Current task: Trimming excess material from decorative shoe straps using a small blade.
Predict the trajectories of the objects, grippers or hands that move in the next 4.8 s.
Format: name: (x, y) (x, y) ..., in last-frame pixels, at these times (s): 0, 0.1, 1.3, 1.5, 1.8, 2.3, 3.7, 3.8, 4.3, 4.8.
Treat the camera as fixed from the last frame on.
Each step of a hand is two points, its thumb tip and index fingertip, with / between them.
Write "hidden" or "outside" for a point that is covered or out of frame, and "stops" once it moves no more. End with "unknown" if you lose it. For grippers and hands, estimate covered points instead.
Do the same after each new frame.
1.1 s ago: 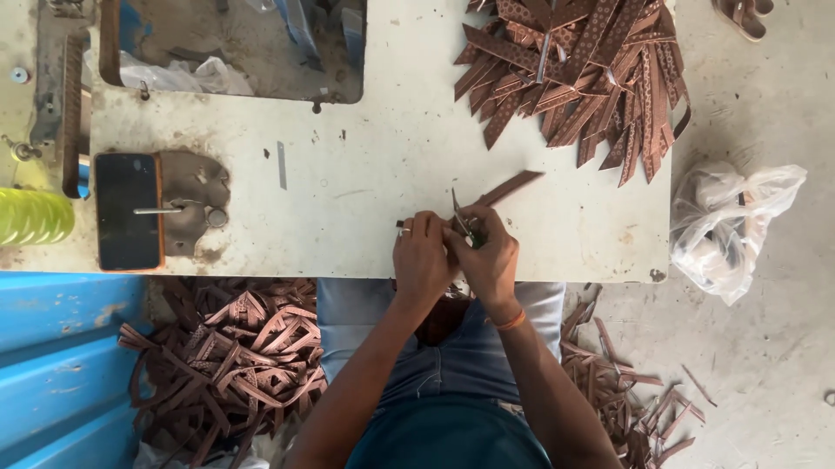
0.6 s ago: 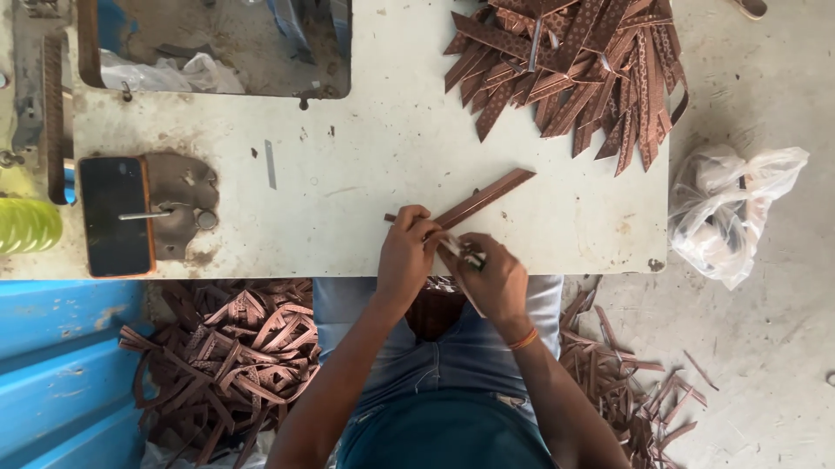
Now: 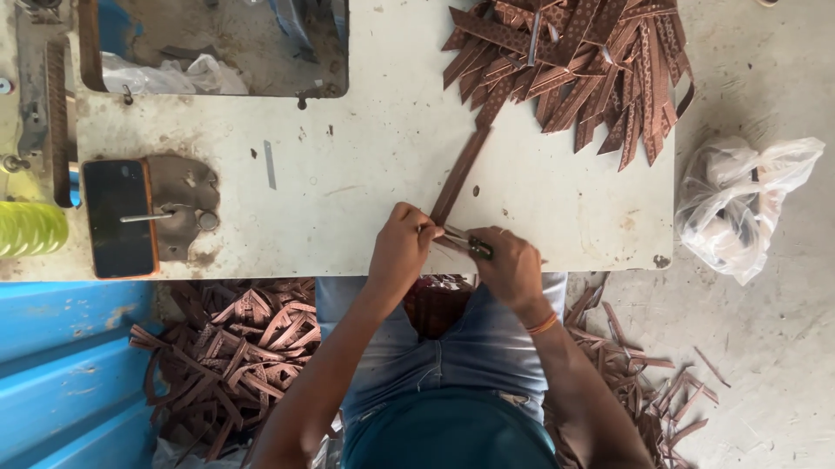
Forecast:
small dark-handled thread snips: (470, 242) (471, 239) (464, 233) (461, 232) (457, 230) (473, 235) (465, 234) (470, 232) (464, 234) (461, 236)
left hand: (438, 225)/(431, 229) (439, 228)/(430, 231) (432, 226)/(425, 226) (435, 225)/(426, 226) (436, 227)/(426, 228) (431, 227)/(427, 228) (422, 227)/(419, 231) (421, 229)/(420, 234) (434, 232)/(427, 231) (432, 230)/(428, 228)
right hand: (467, 246)/(474, 232) (474, 242)/(473, 230) (467, 235)/(464, 227) (465, 232)/(463, 223) (461, 227)/(457, 221) (457, 235)/(468, 216) (463, 234)/(470, 223) (469, 237)/(472, 230) (463, 239)/(468, 226) (457, 241)/(461, 225)

